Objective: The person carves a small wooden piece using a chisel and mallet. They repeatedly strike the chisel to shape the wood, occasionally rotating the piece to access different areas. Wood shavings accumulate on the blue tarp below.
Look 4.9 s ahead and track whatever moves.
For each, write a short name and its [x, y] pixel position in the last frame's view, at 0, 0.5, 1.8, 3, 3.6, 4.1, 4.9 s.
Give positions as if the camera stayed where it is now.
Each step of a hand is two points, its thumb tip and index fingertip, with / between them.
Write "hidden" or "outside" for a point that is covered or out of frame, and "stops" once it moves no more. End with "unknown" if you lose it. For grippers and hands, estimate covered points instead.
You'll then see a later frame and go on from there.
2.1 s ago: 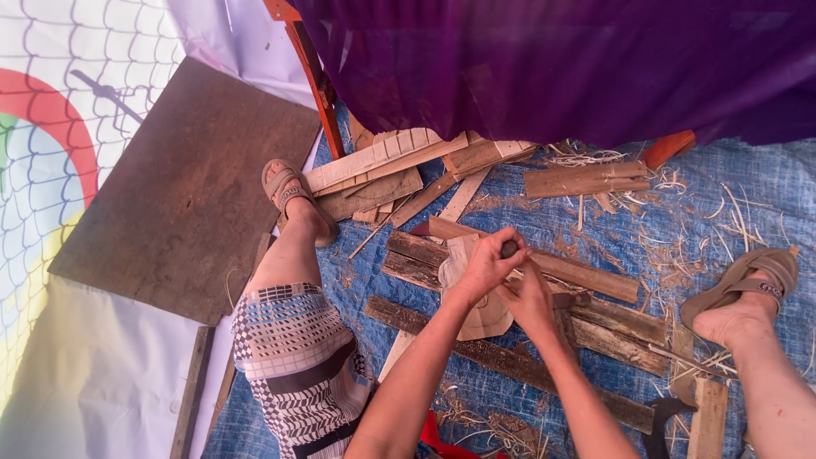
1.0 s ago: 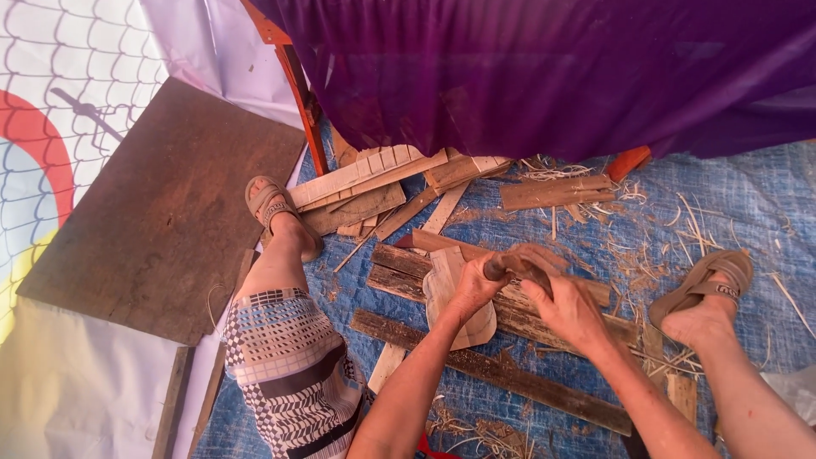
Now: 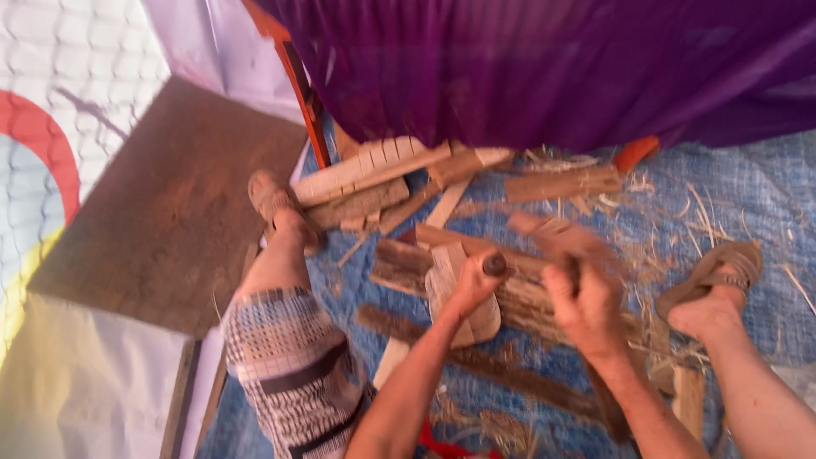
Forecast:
wooden-handled chisel: [490, 269] [492, 271] [485, 274] [477, 245] [465, 250] [463, 265] [451, 242]
claw hammer with wooden handle: [587, 319] [613, 311] [588, 314] [567, 353] stops
guitar-shaped wooden piece: [460, 298] [460, 298] [460, 298] [462, 305] [464, 299] [463, 305] [466, 282]
left hand: [510, 275]/[503, 265] [512, 277]/[504, 271] [507, 281]/[495, 274] [492, 244]/[481, 242] [478, 255]/[473, 247] [479, 269]/[472, 265] [473, 235]/[464, 229]
right hand: [541, 258]/[553, 267] [583, 274]/[586, 315] [553, 261]/[569, 251] [470, 338]/[489, 330] [471, 330]/[487, 323] [490, 323]/[500, 326] [483, 317]/[478, 322]

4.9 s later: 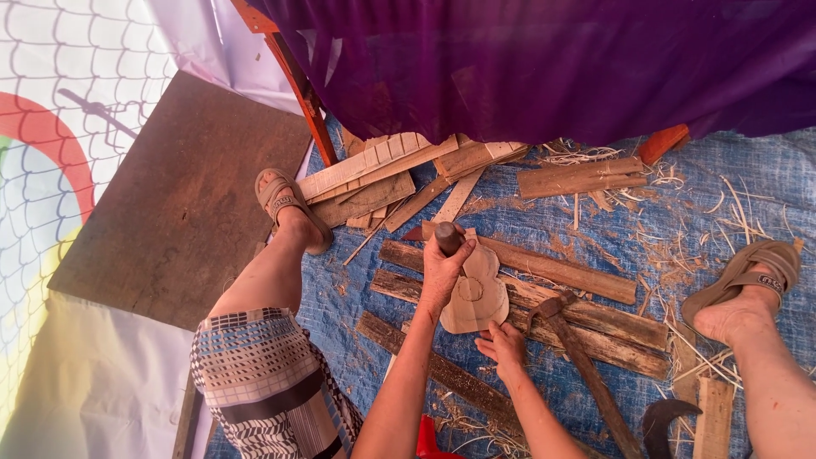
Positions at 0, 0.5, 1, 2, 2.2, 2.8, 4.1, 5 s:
wooden-handled chisel: [450, 247] [468, 255] [474, 257] [480, 257] [480, 257] [485, 258] [492, 262] [491, 266]
claw hammer with wooden handle: [580, 361] [580, 361] [580, 361] [579, 367] [579, 367] [580, 366] [581, 312] [574, 322]
left hand: [474, 240]/[464, 234] [492, 251]/[477, 258] [499, 256]/[485, 261] [504, 261]/[488, 266] [504, 260]/[489, 266] [508, 264]/[492, 265] [514, 270]/[502, 264] [510, 275]/[501, 271]
right hand: [490, 321]/[486, 326] [489, 327]/[486, 330] [512, 321]/[509, 321] [560, 321]/[555, 321] [566, 328]/[562, 324] [553, 334]/[566, 328] [537, 256]/[555, 273] [542, 261]/[554, 284]

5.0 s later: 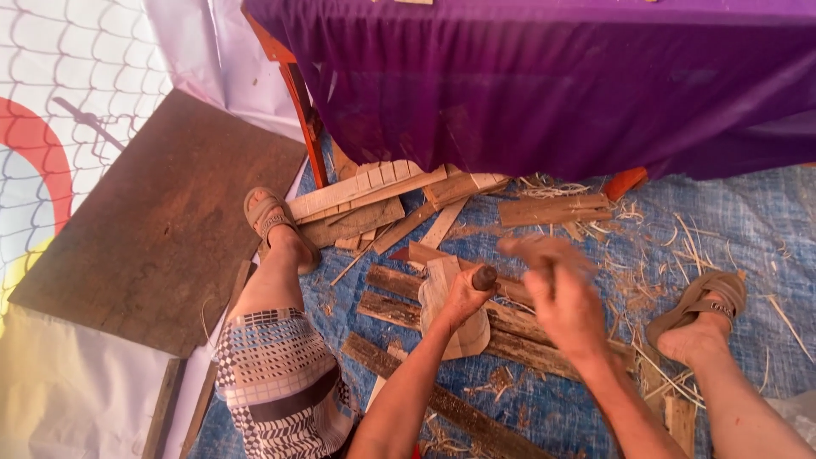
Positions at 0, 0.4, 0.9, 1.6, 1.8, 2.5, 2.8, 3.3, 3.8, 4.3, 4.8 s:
wooden-handled chisel: [481, 280] [482, 278] [479, 281] [479, 283] [479, 284] [482, 277] [493, 264] [502, 249] [500, 262] [521, 285] [517, 280]
claw hammer with wooden handle: [571, 319] [562, 323] [561, 316] [548, 364] [549, 380] [535, 368] stops
left hand: [499, 289]/[490, 285] [499, 289]/[494, 284] [500, 289]/[492, 285] [498, 291]/[490, 283] [476, 303]/[475, 277] [446, 330]/[414, 316] [445, 327]/[418, 313] stops
right hand: [538, 268]/[548, 290] [514, 281]/[524, 300] [513, 272]/[525, 290] [536, 303]/[538, 303] [550, 332]/[545, 348] [460, 279]/[471, 271] [474, 261]/[480, 263] [495, 234]/[499, 244] [487, 257]/[492, 262] [506, 274]/[516, 284] [504, 269]/[514, 278]

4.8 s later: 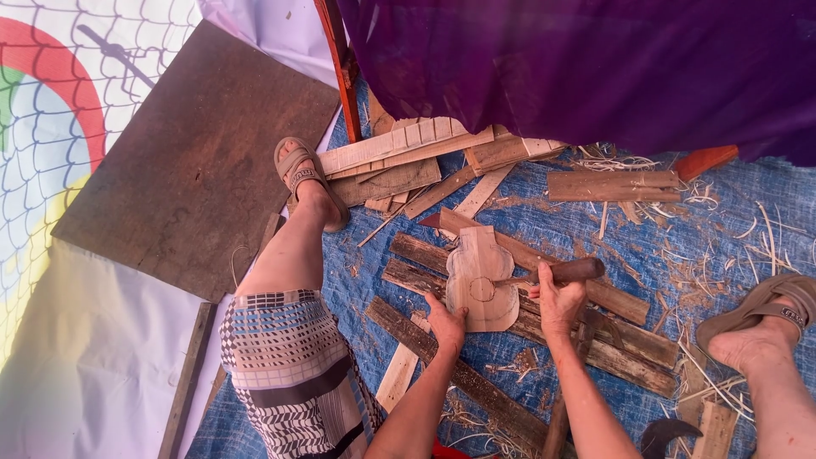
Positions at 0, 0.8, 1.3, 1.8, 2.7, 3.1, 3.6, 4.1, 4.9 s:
wooden-handled chisel: [555, 274] [511, 247] [521, 259] [516, 262] [514, 265] [510, 267] [513, 273] [504, 272] [554, 272]
claw hammer with wooden handle: [569, 380] [568, 380] [573, 373] [599, 327] [591, 327] [595, 333] [580, 347] [586, 375] [573, 428]
left hand: [464, 307]/[439, 296] [536, 252]/[532, 232] [547, 267]/[529, 264] [538, 269]/[530, 264] [537, 273]/[528, 267] [530, 273]/[521, 271] [534, 283]/[520, 285] [459, 302]/[425, 286] [469, 297]/[453, 288]
right hand: [542, 261]/[550, 271] [571, 321]/[605, 330] [556, 324]/[575, 307] [553, 267]/[560, 294] [544, 277]/[556, 290] [551, 273]/[555, 291] [542, 277]/[543, 282] [571, 330]/[590, 330] [547, 253]/[538, 266]

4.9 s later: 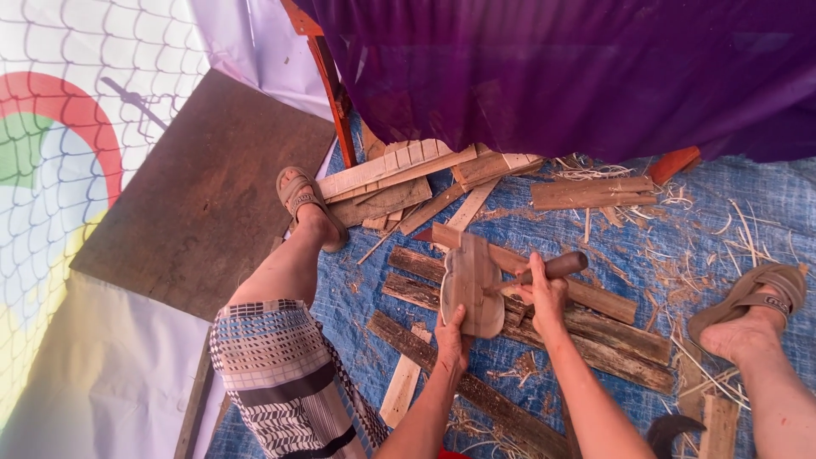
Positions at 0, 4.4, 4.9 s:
wooden-handled chisel: [542, 272] [651, 282] [648, 293]
guitar-shaped wooden piece: [472, 287] [579, 323] [584, 327]
left hand: [465, 301]/[450, 295] outside unknown
right hand: [532, 252]/[525, 266] [642, 250]/[649, 274] [645, 264]/[648, 284]

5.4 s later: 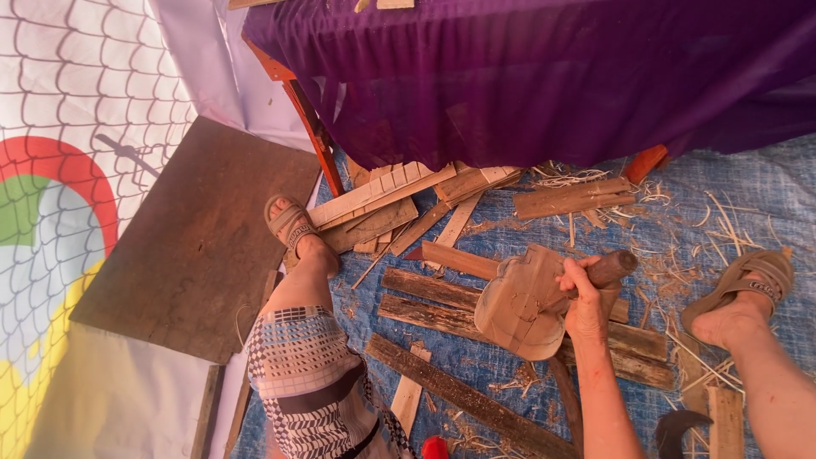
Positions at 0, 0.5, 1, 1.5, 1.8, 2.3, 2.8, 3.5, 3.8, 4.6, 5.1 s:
wooden-handled chisel: [589, 280] [525, 286] [542, 289] [552, 302] [532, 305] [552, 332] [665, 308] [575, 288] [568, 288] [552, 275] [512, 272]
guitar-shaped wooden piece: [525, 303] [477, 306] [490, 317] [488, 297] [482, 322] [485, 315] [463, 292] [484, 276] [482, 257] [468, 303] [471, 301]
right hand: [564, 260]/[572, 270] [492, 272]/[504, 284] [507, 274]/[522, 292] [508, 282]/[523, 304] [486, 295]/[506, 314] [511, 313]/[526, 323] [610, 281]/[627, 306] [538, 273]/[557, 260] [546, 269]/[563, 258] [524, 265]/[534, 264] [497, 277]/[507, 265]

